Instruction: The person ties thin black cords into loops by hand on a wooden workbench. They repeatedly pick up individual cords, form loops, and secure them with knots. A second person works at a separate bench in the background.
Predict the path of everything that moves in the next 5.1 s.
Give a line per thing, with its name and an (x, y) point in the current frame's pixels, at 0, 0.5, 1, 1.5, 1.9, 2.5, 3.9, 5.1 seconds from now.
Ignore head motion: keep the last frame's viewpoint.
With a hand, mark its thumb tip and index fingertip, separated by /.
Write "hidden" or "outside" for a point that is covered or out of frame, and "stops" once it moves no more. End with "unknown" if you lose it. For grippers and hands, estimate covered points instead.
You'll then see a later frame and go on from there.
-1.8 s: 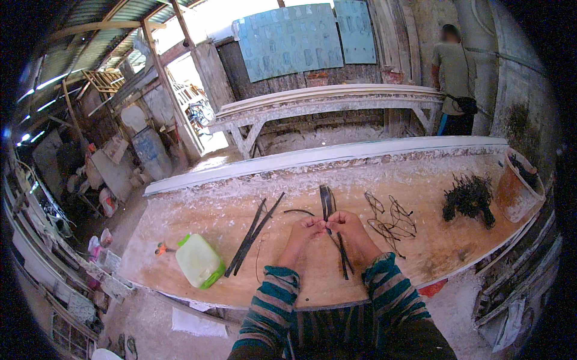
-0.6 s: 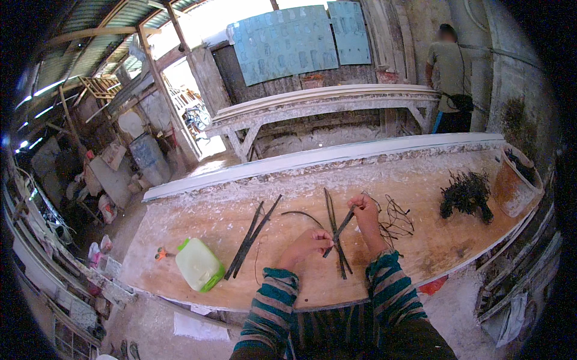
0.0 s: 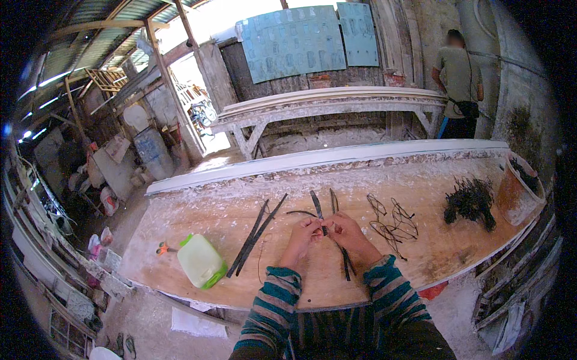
black rubber cord: (318, 211) (314, 210) (310, 209) (310, 205) (314, 202) (318, 198) (325, 223) (328, 232)
left hand: (319, 219)/(321, 224) (321, 220)/(321, 224) (320, 219)/(320, 223) (322, 220)/(320, 221) (321, 219)/(320, 221) (320, 219)/(319, 217) (320, 224)/(316, 216) (331, 231)/(327, 226)
right hand: (328, 231)/(326, 225) (330, 225)/(331, 224) (332, 224)/(330, 221) (331, 224)/(329, 223) (331, 223)/(330, 223) (333, 222)/(328, 218) (328, 230)/(326, 225) (336, 220)/(334, 221)

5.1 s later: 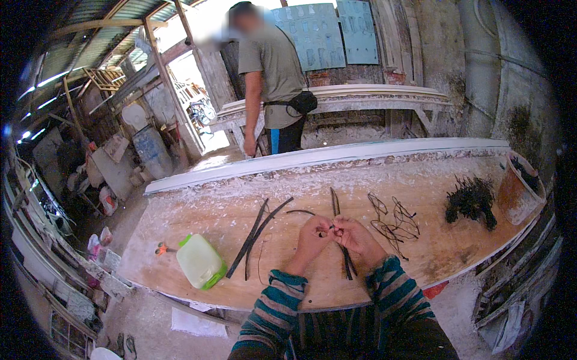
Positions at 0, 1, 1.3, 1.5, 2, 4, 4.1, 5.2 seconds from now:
black rubber cord: (328, 231) (328, 223) (326, 223) (326, 223) (327, 223) (326, 227) (326, 227) (327, 220)
left hand: (332, 230)/(327, 226) (327, 223)/(324, 213) (326, 223)/(323, 212) (326, 223)/(322, 211) (326, 223)/(319, 209) (325, 227)/(326, 223) (325, 227)/(326, 223) (322, 220)/(323, 215)

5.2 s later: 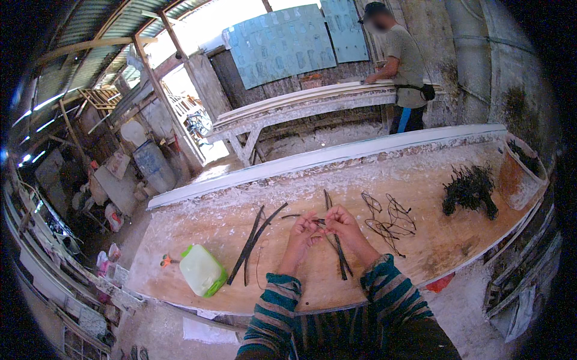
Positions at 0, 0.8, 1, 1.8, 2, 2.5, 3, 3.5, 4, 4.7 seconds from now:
black rubber cord: (320, 222) (311, 228) (311, 228) (324, 222) (321, 218) (315, 219) (339, 227) (321, 218) (305, 221) (348, 219)
left hand: (315, 223)/(316, 217) (314, 230)/(315, 227) (312, 229)/(314, 226) (314, 226)/(315, 216) (310, 224)/(311, 217) (305, 224)/(306, 225) (331, 241)/(331, 242) (306, 220)/(304, 221) (296, 211)/(293, 212) (344, 233)/(338, 233)
right hand: (326, 221)/(328, 216) (320, 233)/(323, 231) (319, 232)/(323, 231) (325, 224)/(325, 215) (331, 218)/(331, 213) (329, 221)/(323, 217) (344, 213)/(344, 207) (337, 217)/(339, 214) (313, 231)/(311, 230) (347, 201)/(349, 198)

